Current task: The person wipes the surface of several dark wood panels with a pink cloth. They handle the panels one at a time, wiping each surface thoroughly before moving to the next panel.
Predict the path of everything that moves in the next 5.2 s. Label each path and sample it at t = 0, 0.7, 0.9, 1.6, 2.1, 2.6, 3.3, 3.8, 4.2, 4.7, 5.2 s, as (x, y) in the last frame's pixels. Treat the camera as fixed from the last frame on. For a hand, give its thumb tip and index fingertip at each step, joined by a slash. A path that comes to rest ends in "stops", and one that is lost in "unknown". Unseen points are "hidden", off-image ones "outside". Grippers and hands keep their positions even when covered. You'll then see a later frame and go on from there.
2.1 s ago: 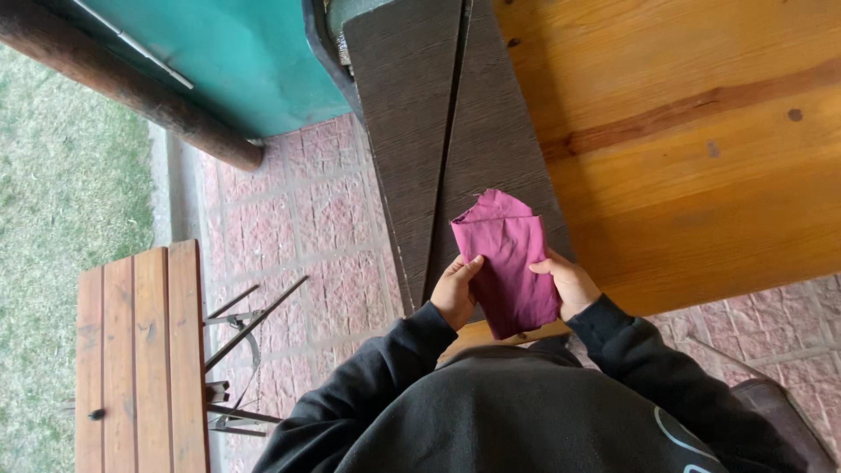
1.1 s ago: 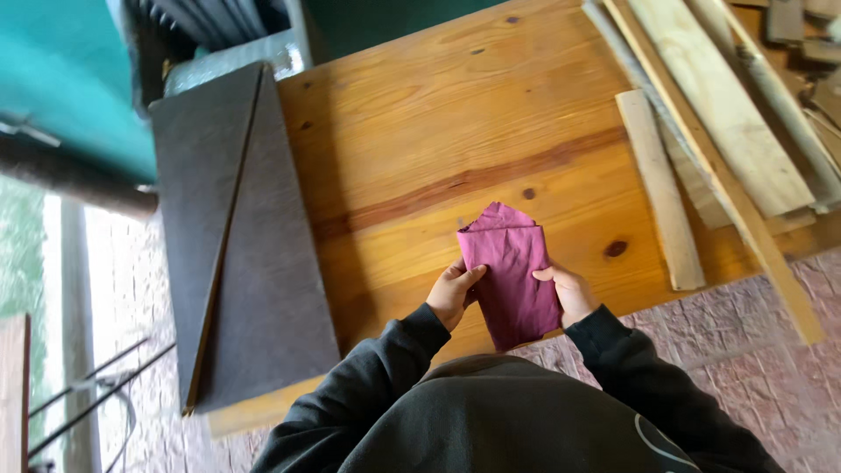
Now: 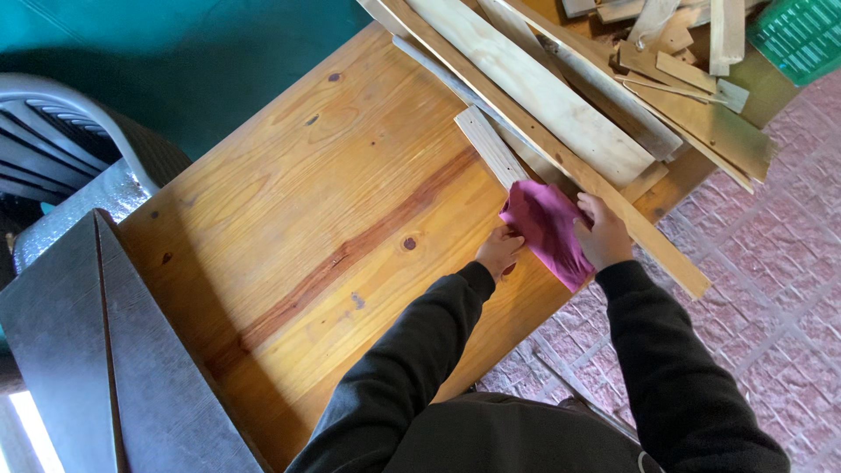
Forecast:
pink cloth: (548, 233) (570, 223) stops
dark triangular wood panel: (168, 397) (168, 397) (168, 397) (168, 397) (219, 421) (226, 434) (251, 421) (329, 353) (417, 286) (443, 252) (442, 249)
left hand: (523, 242)/(511, 229) (339, 288)/(351, 272) (286, 341)/(295, 322) outside/(189, 459) outside outside outside/(173, 472) (275, 419)/(268, 392) (376, 340)/(366, 320) (408, 302)/(391, 286) (406, 304)/(391, 286)
right hand: (572, 224)/(576, 200) (424, 260)/(403, 259) (371, 290)/(353, 293) (248, 401)/(239, 406) (266, 404)/(276, 396) (271, 404)/(298, 374) (298, 376)/(315, 362) (377, 331)/(381, 324) (465, 251)/(471, 248) (483, 219)/(491, 216) (486, 220)/(491, 219)

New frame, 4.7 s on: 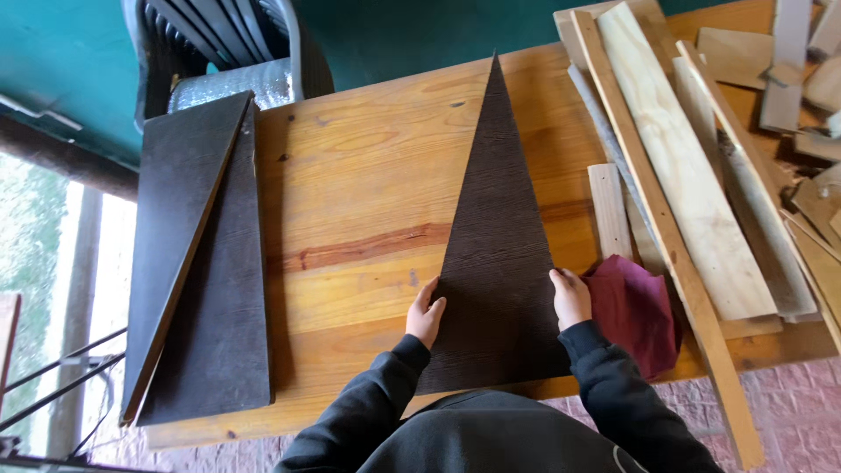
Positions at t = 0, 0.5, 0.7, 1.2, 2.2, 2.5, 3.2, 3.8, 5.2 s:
left hand: (443, 298)/(435, 276) (441, 299)/(436, 277) (440, 298)/(436, 277) (439, 299)/(435, 279) (446, 295)/(438, 278) (444, 295)/(439, 280) (447, 300)/(437, 281) (444, 296)/(436, 277) (537, 295)/(554, 288)
right hand: (550, 265)/(557, 266) (552, 268)/(557, 269) (553, 269)/(558, 270) (546, 270)/(564, 266) (548, 274)/(557, 273) (548, 274)/(557, 273) (540, 286)/(557, 275) (538, 285)/(557, 269) (628, 340)/(628, 325)

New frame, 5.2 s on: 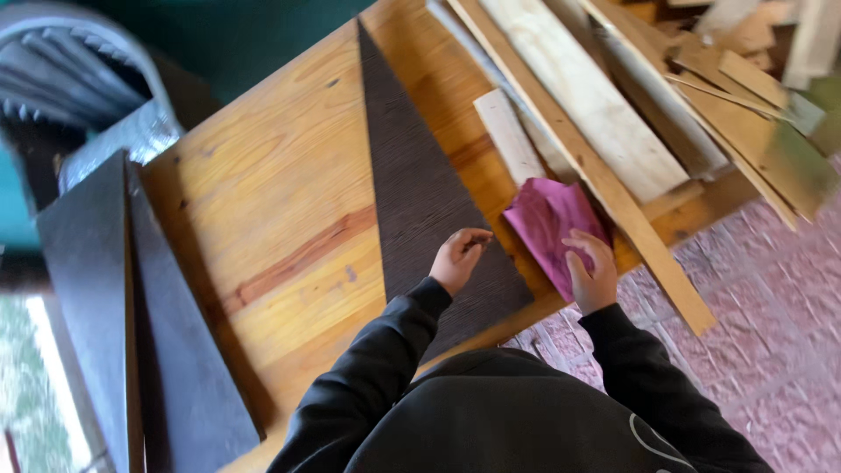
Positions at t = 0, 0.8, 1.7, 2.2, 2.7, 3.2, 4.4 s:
pink cloth: (555, 230) (554, 231) (435, 278) (291, 359) (165, 420) (125, 389) (103, 295)
dark triangular wood panel: (95, 282) (95, 282) (95, 282) (95, 282) (95, 282) (95, 282) (94, 262)
left hand: (474, 246)/(487, 233) (534, 261)/(527, 236) (433, 278)/(432, 273) (293, 354)/(304, 335) (196, 399)/(201, 392) (151, 383)/(154, 375) (99, 318)/(85, 316)
right hand: (570, 256)/(564, 242) (572, 257)/(578, 245) (477, 284)/(466, 266) (335, 332)/(332, 322) (201, 392)/(199, 387) (173, 374)/(187, 356) (142, 284)/(143, 264)

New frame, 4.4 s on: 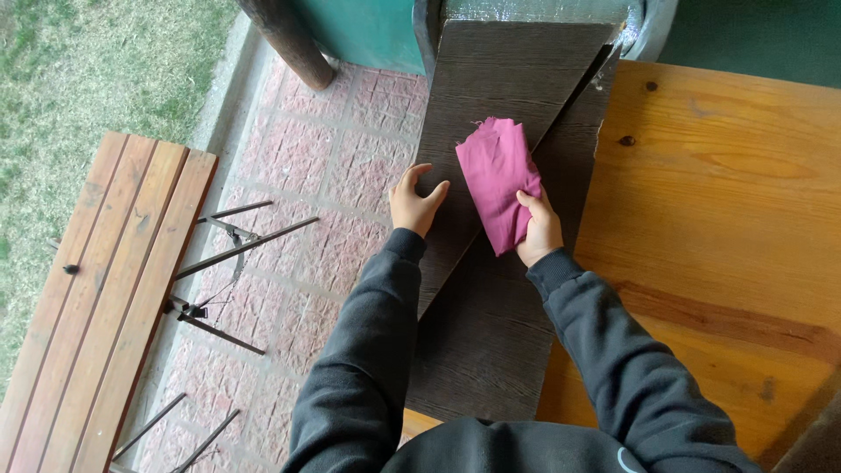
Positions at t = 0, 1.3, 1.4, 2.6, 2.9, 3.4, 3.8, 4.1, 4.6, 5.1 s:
pink cloth: (499, 181) (598, 122) (550, 134) (573, 130) (569, 142) (594, 126) (602, 125) (595, 127) (590, 128) (581, 131)
dark triangular wood panel: (484, 125) (505, 194) (505, 187) (506, 193) (505, 198) (507, 192) stops
left hand: (453, 186)/(430, 166) (481, 215)/(475, 188) (493, 199)/(490, 175) (517, 174)/(522, 142) stops
right hand: (524, 195)/(532, 172) (598, 178)/(609, 162) (547, 176)/(558, 151) (552, 154)/(543, 125) (553, 163)/(541, 143) (579, 145)/(569, 126) (592, 146)/(579, 130) (586, 145)/(575, 125) (584, 145)/(568, 131) (545, 162)/(553, 119)

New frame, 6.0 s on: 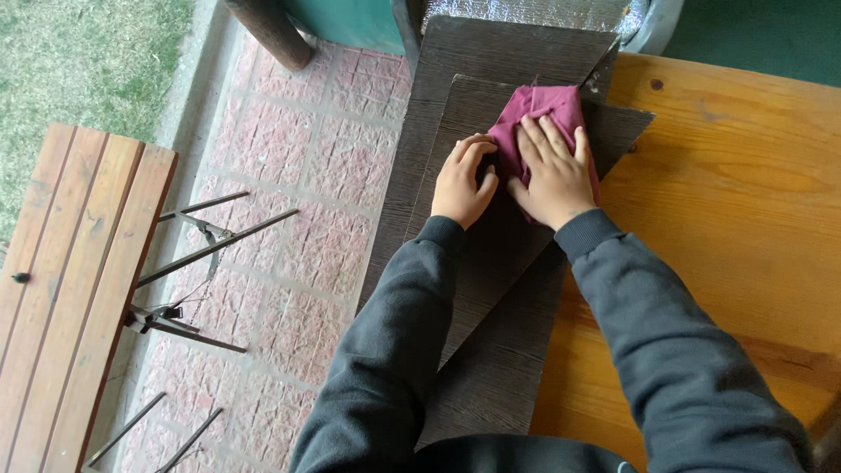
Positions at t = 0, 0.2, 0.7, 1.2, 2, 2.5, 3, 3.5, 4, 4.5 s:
pink cloth: (544, 139) (547, 132) (537, 141) (507, 129) (517, 124) (497, 111) (494, 107) (491, 113) (483, 146) (497, 160)
left hand: (493, 172)/(495, 150) (487, 165)/(493, 155) (474, 200)/(478, 177) (457, 191)/(469, 174) (472, 199)/(475, 194) (462, 201)/(469, 200) (460, 199)/(471, 189) (463, 196)/(470, 177) (456, 194)/(455, 173) (454, 194)/(458, 182)
right hand: (510, 186)/(513, 131) (512, 169)/(521, 119) (513, 173)/(521, 125) (484, 157)/(491, 112) (484, 164)/(483, 119) (476, 137)/(463, 119) (468, 139)/(462, 107) (469, 154)/(460, 126) (464, 176)/(458, 151) (470, 191)/(475, 160)

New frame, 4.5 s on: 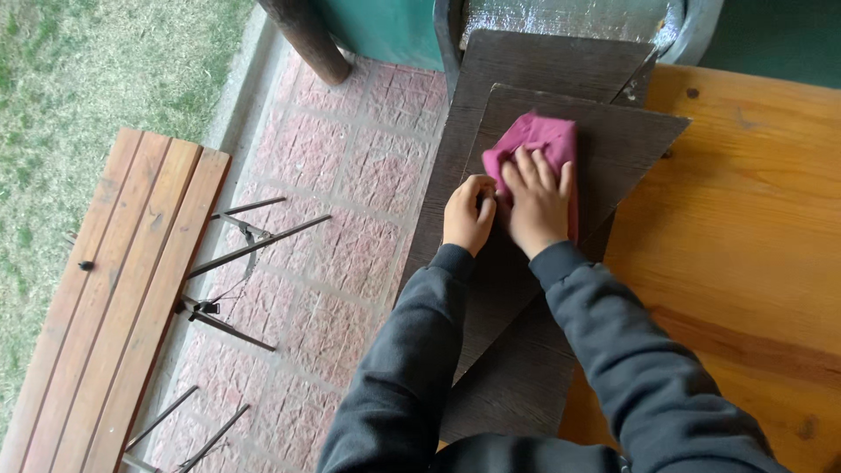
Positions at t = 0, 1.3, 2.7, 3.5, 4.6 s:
pink cloth: (534, 160) (519, 195) (512, 186) (508, 194) (524, 193)
dark triangular wood panel: (534, 208) (530, 211) (525, 220) (523, 222) (519, 225)
left hand: (491, 192)/(495, 180) (480, 251)/(482, 242) (466, 258)/(475, 251) (469, 259)/(477, 255) (462, 254)/(474, 250)
right hand: (506, 190)/(512, 160) (490, 224)/(495, 189) (485, 233)/(476, 198) (488, 236)/(480, 198) (492, 239)/(488, 207)

